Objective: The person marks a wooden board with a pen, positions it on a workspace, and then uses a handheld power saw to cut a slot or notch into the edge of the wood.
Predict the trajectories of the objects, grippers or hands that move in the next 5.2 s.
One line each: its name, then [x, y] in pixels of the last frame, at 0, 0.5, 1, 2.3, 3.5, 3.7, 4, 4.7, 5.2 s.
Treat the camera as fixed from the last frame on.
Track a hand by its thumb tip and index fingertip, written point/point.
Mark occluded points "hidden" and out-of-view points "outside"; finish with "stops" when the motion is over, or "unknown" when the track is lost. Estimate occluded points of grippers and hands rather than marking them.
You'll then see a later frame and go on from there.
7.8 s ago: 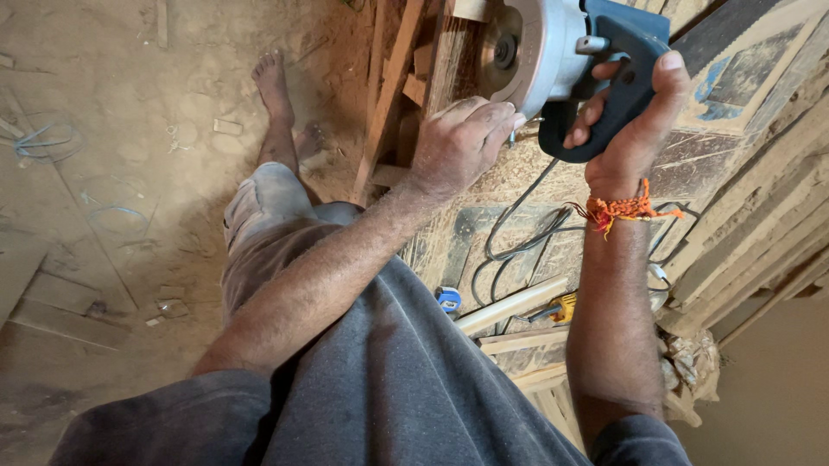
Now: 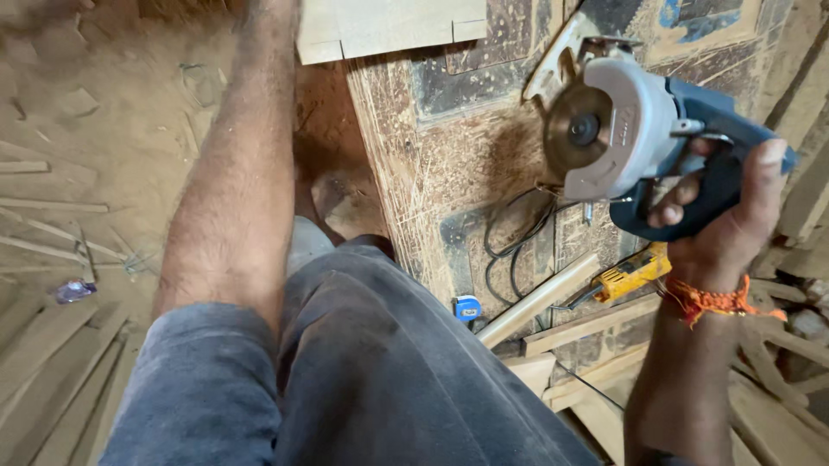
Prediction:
blue and grey handheld power saw: [654, 136] [655, 173] [676, 177] [662, 179] [490, 111] [456, 94] [439, 90] [427, 86] [426, 80]
pale square wooden board: hidden hidden hidden [350, 39] [390, 34] stops
right hand: [784, 159]/[700, 173] [773, 197]/[696, 203] [791, 211]/[710, 212] [771, 220]/[695, 217] [575, 92]/[521, 110] [532, 76]/[486, 100] [515, 68]/[475, 93] [499, 67]/[469, 97] [498, 61]/[469, 90]

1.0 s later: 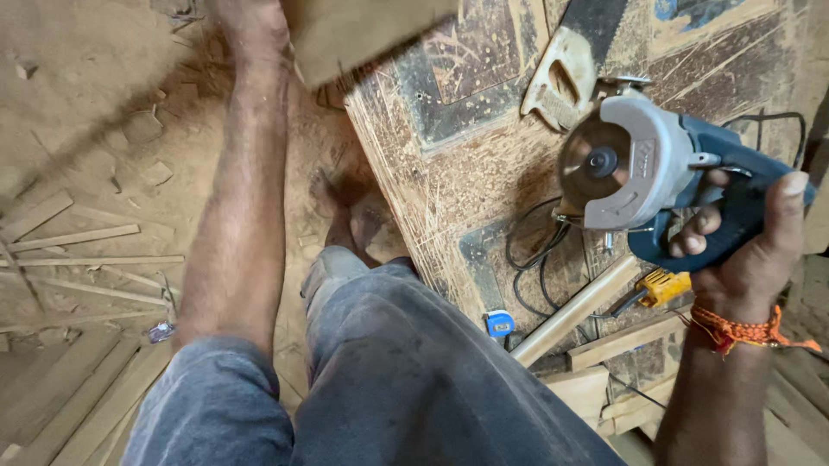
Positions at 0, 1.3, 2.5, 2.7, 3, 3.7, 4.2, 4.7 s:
blue and grey handheld power saw: [671, 171] [658, 175] [465, 137] [432, 127] [419, 126] [407, 125] [407, 119] [403, 116]
pale square wooden board: hidden [355, 90] [389, 79] stops
right hand: [797, 191]/[715, 202] [783, 203]/[702, 208] [533, 110]/[496, 131] [491, 103]/[462, 128] [476, 98]/[453, 123] [460, 100]/[448, 127] [457, 96]/[447, 121] [451, 89]/[441, 114]

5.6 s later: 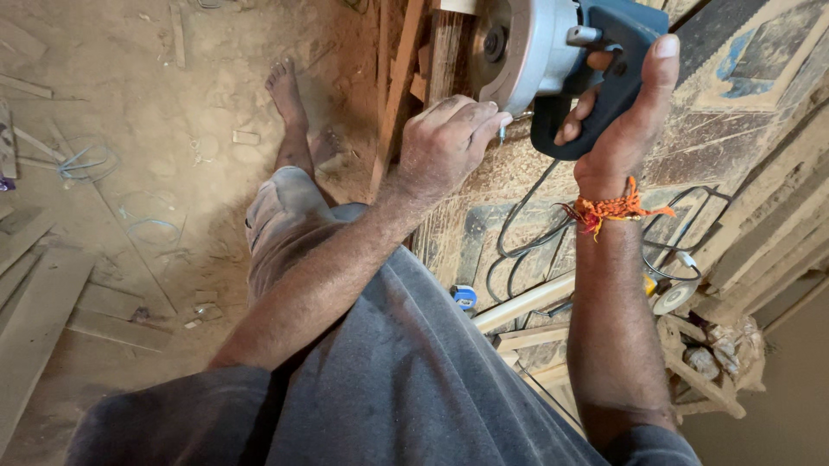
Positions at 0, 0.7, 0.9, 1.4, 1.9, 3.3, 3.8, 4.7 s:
blue and grey handheld power saw: [566, 54] [581, 52] [634, 75] [688, 109] [663, 93] [654, 96] [651, 93] [654, 87]
left hand: [507, 123]/[495, 112] [523, 122]/[515, 114] [570, 151]/[557, 140] [627, 160]/[611, 151] [603, 144]/[587, 133] [598, 140]/[585, 130] [595, 137]/[584, 127] [598, 127]/[590, 114]
right hand: [677, 56]/[594, 67] [708, 51]/[617, 68] [784, 91]/[675, 106] [815, 127]/[721, 132] [775, 95]/[707, 95] [764, 95]/[691, 112] [763, 95]/[688, 105] [767, 86]/[696, 97]

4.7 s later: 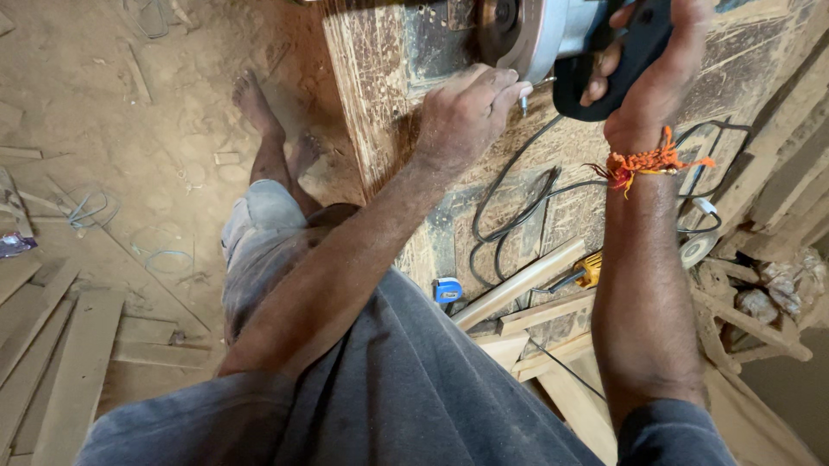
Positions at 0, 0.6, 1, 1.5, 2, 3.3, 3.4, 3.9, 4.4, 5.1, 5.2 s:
blue and grey handheld power saw: [573, 36] [575, 32] [577, 30] [577, 24] [597, 26] [700, 149] [688, 145] [674, 130] [556, 116] [385, 116] [382, 111]
left hand: [524, 94]/[513, 81] [528, 86]/[513, 74] [527, 81]/[514, 71] [525, 83]/[512, 71] [537, 98]/[530, 89] outside outside outside outside [353, 191]/[333, 174] [350, 190]/[331, 173]
right hand: [699, 9]/[626, 38] [707, 7]/[630, 29] [709, 6]/[629, 26] outside/[632, 6] [737, 9]/[646, 23] [799, 193]/[741, 191] [791, 182]/[730, 180] [778, 171]/[718, 169] [674, 139]/[598, 133] [464, 122]/[424, 119] [459, 116]/[422, 116]

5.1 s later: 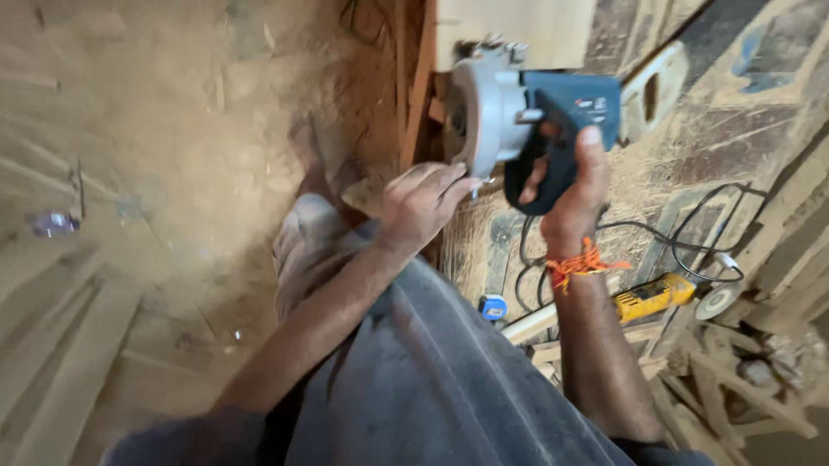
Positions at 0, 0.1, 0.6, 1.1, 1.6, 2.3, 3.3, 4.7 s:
blue and grey handheld power saw: [525, 123] [522, 119] [504, 127] [504, 117] [505, 108] [510, 91] [516, 71] [518, 66]
left hand: [480, 183]/[465, 167] [476, 182]/[461, 166] [472, 187]/[458, 173] [471, 179]/[457, 163] [472, 168]/[460, 154] [476, 148]/[462, 133] [482, 131]/[469, 115] [486, 127]/[473, 111]
right hand: [601, 130]/[549, 131] [596, 126]/[546, 129] [587, 135]/[545, 149] [597, 120]/[551, 135] [599, 108]/[554, 124] [610, 86]/[562, 101] [622, 65]/[564, 84] [623, 50]/[563, 67]

